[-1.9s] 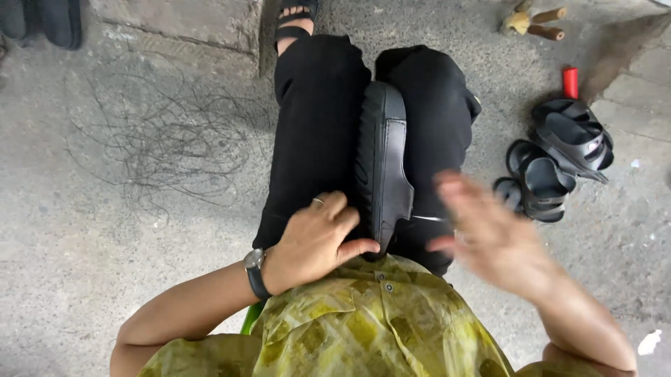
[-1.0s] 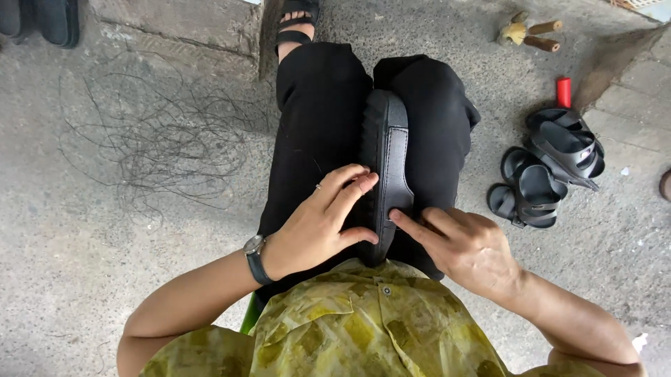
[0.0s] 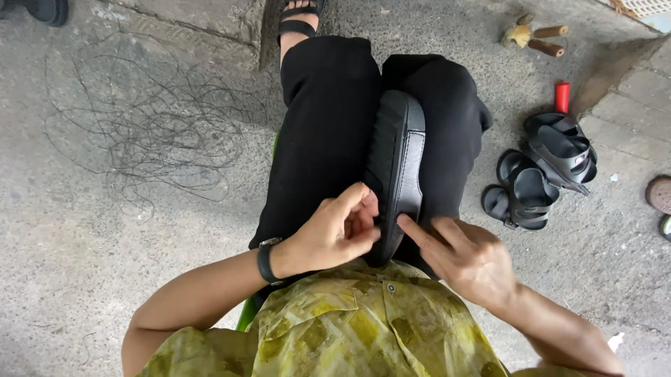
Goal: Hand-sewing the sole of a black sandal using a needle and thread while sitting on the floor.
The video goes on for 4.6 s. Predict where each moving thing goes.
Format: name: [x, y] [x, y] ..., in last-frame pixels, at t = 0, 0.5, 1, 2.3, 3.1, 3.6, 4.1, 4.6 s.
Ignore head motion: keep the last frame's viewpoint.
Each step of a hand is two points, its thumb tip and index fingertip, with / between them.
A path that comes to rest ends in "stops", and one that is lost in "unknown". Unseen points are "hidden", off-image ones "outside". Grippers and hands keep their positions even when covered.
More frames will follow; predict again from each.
sewing awl needle: [401, 231] [403, 238] [415, 230] [392, 215] [410, 246] [408, 235] [407, 224] [405, 214]
black sewing thread: [313, 192] [309, 206] hidden hidden [301, 202] [337, 195] [380, 187] [319, 147]
left hand: [380, 240]/[379, 211] [390, 242]/[387, 239] [378, 242]/[382, 246] [385, 240]/[358, 217] [387, 236]/[391, 230] [385, 245]/[378, 217] [379, 122]/[380, 157] [383, 235]/[392, 155]
right hand: [432, 232]/[406, 216] [434, 246]/[424, 235] [425, 258]/[436, 211] [409, 222]/[400, 210] [440, 248]/[416, 233] [550, 205]/[556, 190] [428, 246]/[413, 232] [433, 222]/[411, 204]

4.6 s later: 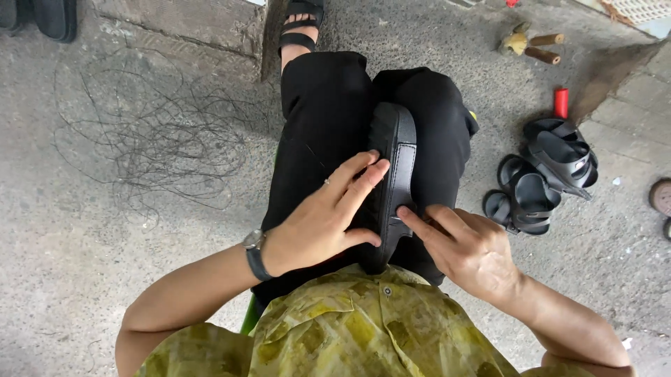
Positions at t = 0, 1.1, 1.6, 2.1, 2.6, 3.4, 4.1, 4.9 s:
black slide sandal: [392, 186] [388, 185] [389, 174] [388, 171] [389, 180] [388, 187] stops
sewing awl needle: [399, 218] [386, 215] [409, 217] [430, 219] [612, 148] [415, 209] [388, 210] [397, 232]
black sewing thread: [311, 153] [295, 202] [347, 209] [402, 216] [393, 222] [346, 144] [338, 139] [330, 165]
left hand: [377, 240]/[383, 160] [368, 223]/[367, 209] [387, 231]/[405, 219] [393, 234]/[383, 234] [384, 243]/[372, 211] [322, 95]/[303, 96] [377, 231]/[370, 190] [373, 221]/[364, 198]
right hand: [428, 226]/[405, 209] [400, 226]/[397, 211] [458, 233]/[425, 223] [462, 227]/[464, 223] [621, 184]/[620, 166] [437, 215]/[422, 196] [418, 216]/[395, 206] [424, 223]/[396, 206]

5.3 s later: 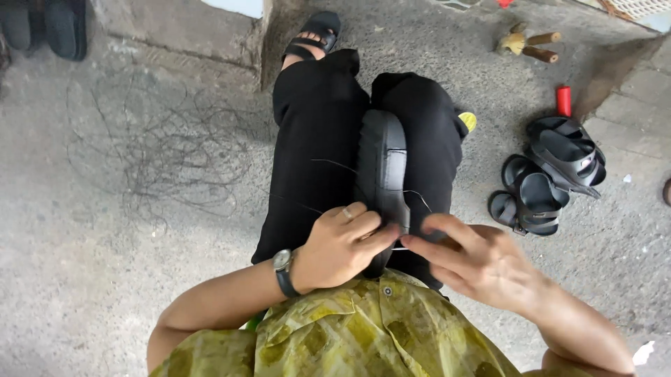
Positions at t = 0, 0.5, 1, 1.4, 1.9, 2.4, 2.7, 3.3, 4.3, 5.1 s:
black slide sandal: [382, 184] [390, 193] [387, 197] [389, 192] [383, 192] [381, 194] [375, 195] [382, 190] [387, 188] [401, 195]
sewing awl needle: [403, 249] [419, 243] [436, 236] [402, 214] [391, 212] [382, 210] [384, 210] [387, 209] [411, 227] [536, 206]
black sewing thread: [338, 164] [427, 220] [369, 175] [345, 184] [316, 196] [288, 207] [275, 205] hidden [307, 202] [438, 217]
left hand: [384, 236]/[396, 227] [384, 247]/[366, 208] [359, 107]/[368, 146] [368, 192]/[373, 151] [381, 234]/[375, 171] [367, 253]/[349, 240] [370, 241]/[363, 176] [353, 240]/[358, 232] [395, 237]/[388, 234] [383, 219]/[391, 235]
right hand: [435, 247]/[412, 231] [594, 193]/[592, 181] [425, 234]/[408, 232] [437, 217]/[402, 205] [429, 219]/[397, 202] [405, 221]/[392, 207] [407, 220]/[382, 207] [398, 217]/[394, 200] [462, 230]/[447, 222] [534, 209]/[536, 184]

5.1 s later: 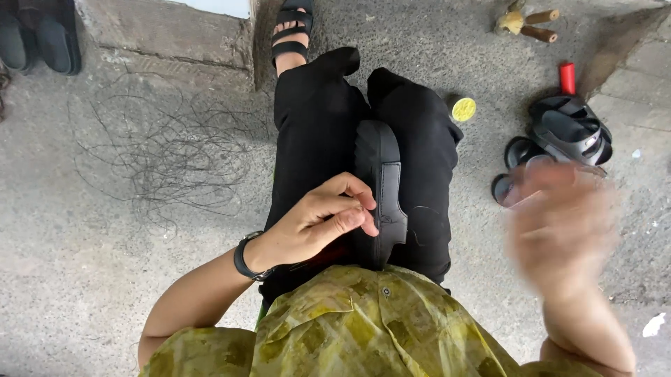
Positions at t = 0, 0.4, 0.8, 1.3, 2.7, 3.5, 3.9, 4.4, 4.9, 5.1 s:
sewing awl needle: [526, 199] [469, 221] [412, 243] [394, 218] [386, 209] [377, 207] [400, 237] [628, 111] [456, 194] [398, 223]
black sewing thread: [419, 215] [391, 203] [359, 189] [326, 176] hidden hidden [302, 200] [318, 187] [335, 172] [343, 166]
left hand: [362, 219]/[372, 234] [348, 210]/[359, 223] [348, 208]/[369, 222] [306, 122]/[303, 131] [366, 230]/[360, 204] [364, 228]/[357, 203] [382, 223]/[387, 221] [387, 242]/[374, 224] [345, 156]/[361, 194] [316, 101]/[326, 136]
right hand: [525, 202]/[525, 177] [519, 204]/[515, 214] [424, 232]/[408, 208] [413, 222]/[391, 204] [414, 217]/[389, 204] [400, 214]/[386, 204] [435, 241]/[409, 226] [601, 157]/[591, 160] [416, 228]/[401, 222] [413, 219]/[396, 206]

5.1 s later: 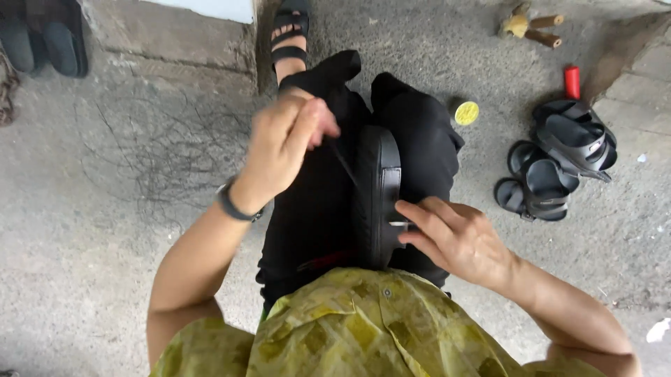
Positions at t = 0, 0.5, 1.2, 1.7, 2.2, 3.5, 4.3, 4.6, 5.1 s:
sewing awl needle: [399, 223] [391, 216] [380, 206] [394, 215] [410, 233] [380, 198] [389, 196] [385, 195] [373, 194]
black sewing thread: [345, 165] [298, 159] [289, 203] [297, 199] hidden hidden [294, 184] stops
left hand: [319, 100]/[329, 136] [373, 226]/[365, 170] [366, 223]/[363, 204] [379, 228]/[374, 233] [371, 225]/[357, 224] [377, 215]/[352, 199] [363, 202]/[353, 184] [361, 202]/[353, 182] [365, 215]/[354, 185]
right hand: [415, 220]/[398, 207] [418, 210]/[388, 199] [405, 214]/[390, 198] [420, 221]/[409, 218] [416, 231]/[409, 202] [398, 205]/[390, 192] [427, 200]/[393, 189] [424, 204]/[392, 188] [403, 203]/[386, 192]

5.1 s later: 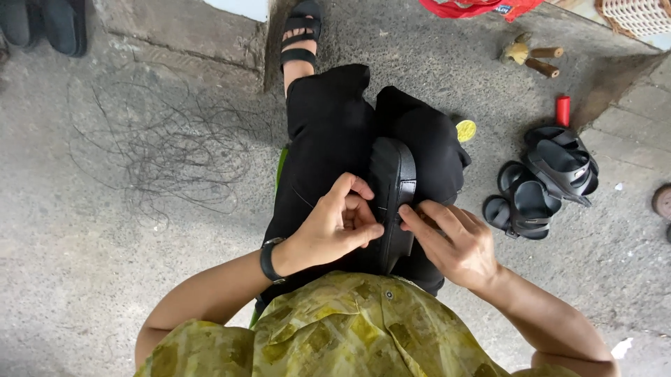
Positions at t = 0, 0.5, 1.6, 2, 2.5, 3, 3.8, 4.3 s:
sewing awl needle: [388, 209] [385, 210] hidden hidden [400, 205] [398, 209] [395, 214] [407, 236]
black sewing thread: [303, 197] [303, 196] [442, 219] [393, 199] [313, 158] [313, 158] [316, 181] [318, 196]
left hand: [378, 229]/[368, 199] [374, 216]/[358, 191] [398, 235]/[380, 213] [390, 149]/[390, 184] [384, 217]/[385, 176] [383, 224]/[375, 184] [371, 226]/[375, 216] [391, 224]/[397, 223]
right hand: [417, 219]/[402, 208] [402, 216]/[392, 204] [521, 228]/[531, 189] [426, 233]/[419, 227] [439, 212]/[406, 199] [433, 219]/[398, 200] [404, 223]/[404, 207] [441, 243]/[419, 227]

